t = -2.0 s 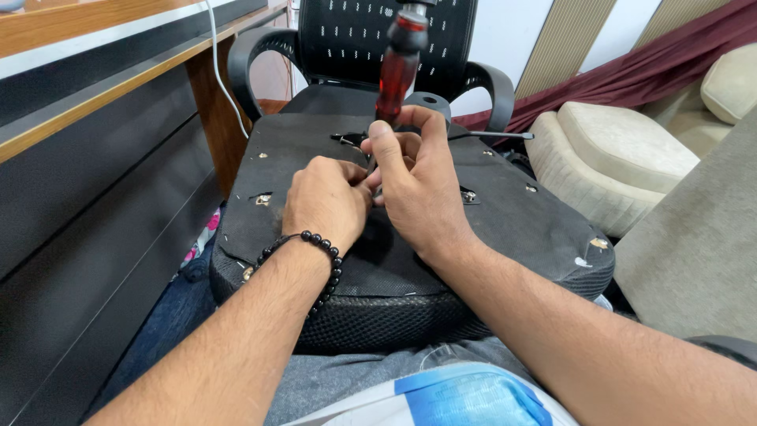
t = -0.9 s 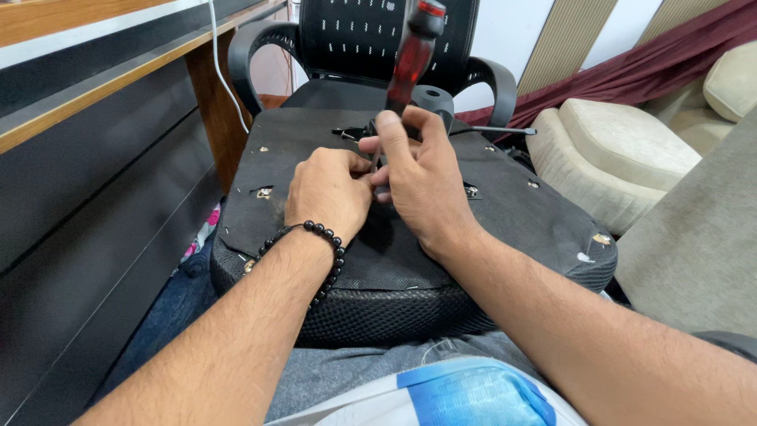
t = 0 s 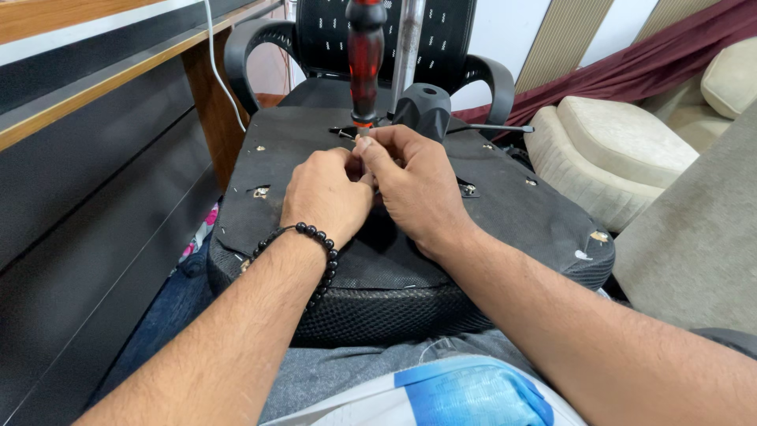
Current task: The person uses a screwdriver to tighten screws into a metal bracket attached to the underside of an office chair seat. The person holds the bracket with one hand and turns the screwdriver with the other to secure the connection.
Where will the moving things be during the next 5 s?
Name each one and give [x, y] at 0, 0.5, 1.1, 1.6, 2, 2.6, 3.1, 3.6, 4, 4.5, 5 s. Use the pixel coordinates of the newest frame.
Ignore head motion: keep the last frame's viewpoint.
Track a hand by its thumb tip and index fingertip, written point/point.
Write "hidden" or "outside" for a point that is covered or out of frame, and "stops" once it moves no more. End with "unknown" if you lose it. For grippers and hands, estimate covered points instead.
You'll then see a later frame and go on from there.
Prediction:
red and black screwdriver: [364, 91] [377, 97] [367, 98] [377, 93] [364, 96] [373, 93] [393, 93] [396, 93] [403, 93] [401, 93] [377, 96]
right hand: [363, 143]/[356, 150] [362, 142]/[378, 145] [355, 145]/[362, 156] [361, 145]/[360, 162] [357, 147]/[354, 167] [362, 146]/[354, 159] [365, 146]/[356, 148] [366, 146]/[376, 152] [377, 147]/[371, 144] [378, 150]/[366, 146] [364, 151]/[363, 155]

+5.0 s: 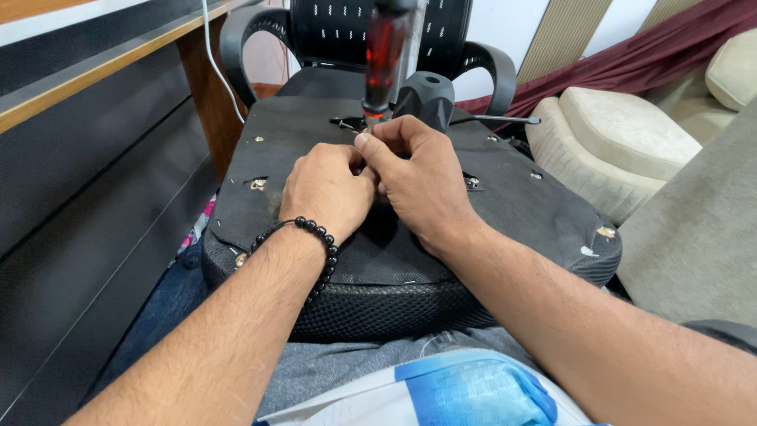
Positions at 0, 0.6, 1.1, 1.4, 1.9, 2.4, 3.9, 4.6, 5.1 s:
red and black screwdriver: [378, 83] [408, 82] [402, 82] [362, 76] [374, 73] [367, 74] [379, 77] [387, 75] [373, 72]
right hand: [365, 140]/[364, 145] [371, 127]/[361, 137] [370, 137]/[378, 125] [359, 135]/[355, 138] [359, 129]/[366, 127] [359, 131]/[347, 136] [365, 126]/[367, 130] [372, 123]/[371, 128] [363, 123]/[360, 122]

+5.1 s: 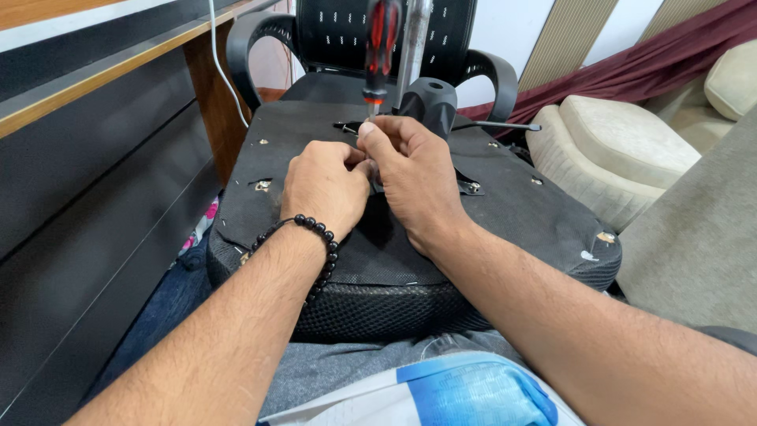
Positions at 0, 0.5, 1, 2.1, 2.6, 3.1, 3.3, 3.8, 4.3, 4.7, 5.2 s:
red and black screwdriver: [376, 77] [367, 85] [390, 79] [384, 82] [385, 79] [393, 79] [394, 76] [373, 79] [375, 76] [394, 81] [406, 82]
right hand: [366, 127]/[363, 126] [353, 136]/[348, 145] [371, 128]/[371, 120] [365, 130]/[375, 131] [368, 128]/[377, 129] [376, 124]/[364, 123] [374, 126]/[384, 128] [359, 130]/[367, 133] [359, 132]/[361, 131] [371, 126]/[357, 129] [379, 129]/[381, 132]

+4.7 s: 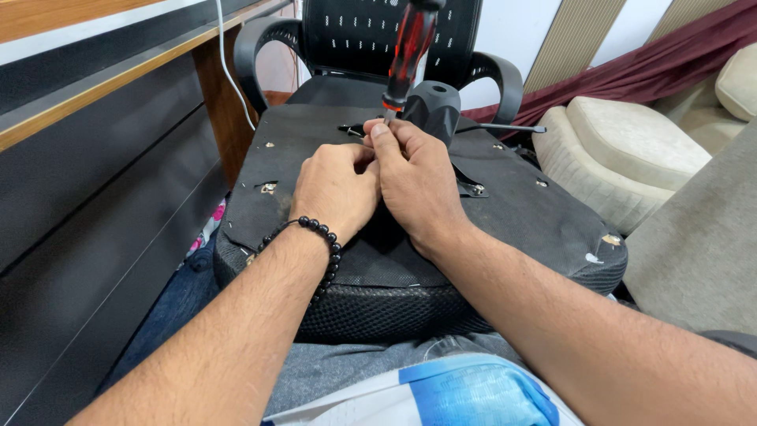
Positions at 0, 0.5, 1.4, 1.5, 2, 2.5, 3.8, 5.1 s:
red and black screwdriver: [399, 83] [410, 84] [366, 81] [372, 78] [391, 74] [398, 74] [381, 78] [416, 87]
left hand: [385, 155]/[378, 156] [383, 160]/[380, 161] [379, 157]/[368, 172] [379, 159]/[371, 175] [382, 165]/[377, 170] [380, 164]/[376, 166] [380, 162]/[372, 169] [384, 162]/[379, 163]
right hand: [375, 127]/[362, 130] [384, 131]/[386, 133] [370, 134]/[354, 138] [373, 132]/[357, 137] [376, 136]/[367, 137] [375, 137]/[372, 122] [373, 133]/[360, 133] [379, 124]/[372, 129]

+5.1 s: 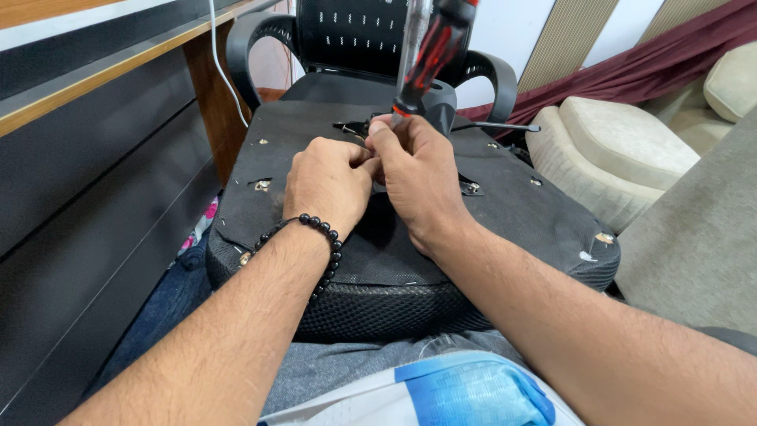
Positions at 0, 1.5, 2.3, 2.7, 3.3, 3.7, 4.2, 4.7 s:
red and black screwdriver: [413, 86] [382, 83] [398, 92] [396, 89] [373, 85] [380, 88] [395, 83] [381, 85]
right hand: [375, 123]/[368, 128] [369, 129]/[356, 134] [367, 128]/[373, 151] [373, 127]/[362, 129] [368, 132]/[356, 133] [365, 135]/[357, 136] [373, 128]/[377, 135] [372, 129]/[360, 132]

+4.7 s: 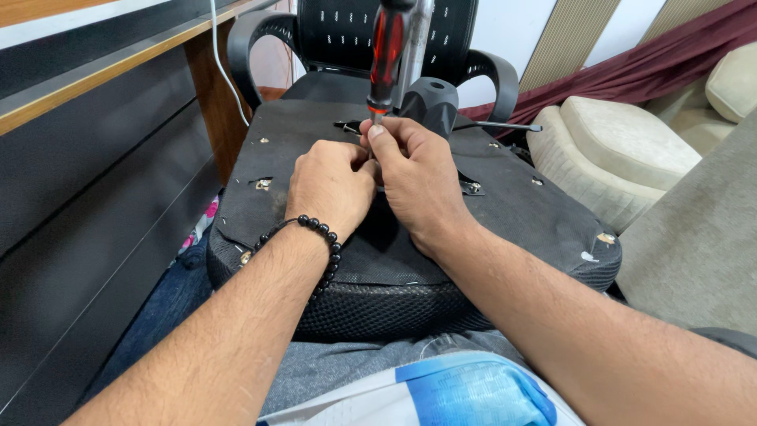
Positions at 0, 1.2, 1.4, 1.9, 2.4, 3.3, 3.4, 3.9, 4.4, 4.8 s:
red and black screwdriver: [382, 83] [368, 83] [369, 84] [373, 87] [384, 94] [359, 87] [356, 86] [373, 87] [359, 83] [370, 85]
right hand: [373, 127]/[361, 131] [364, 131]/[362, 136] [359, 134]/[365, 138] [362, 136]/[369, 143] [360, 138]/[373, 148] [361, 138]/[357, 127] [363, 138]/[349, 138] [359, 137]/[362, 132] [360, 135]/[347, 140] [361, 137]/[355, 139]

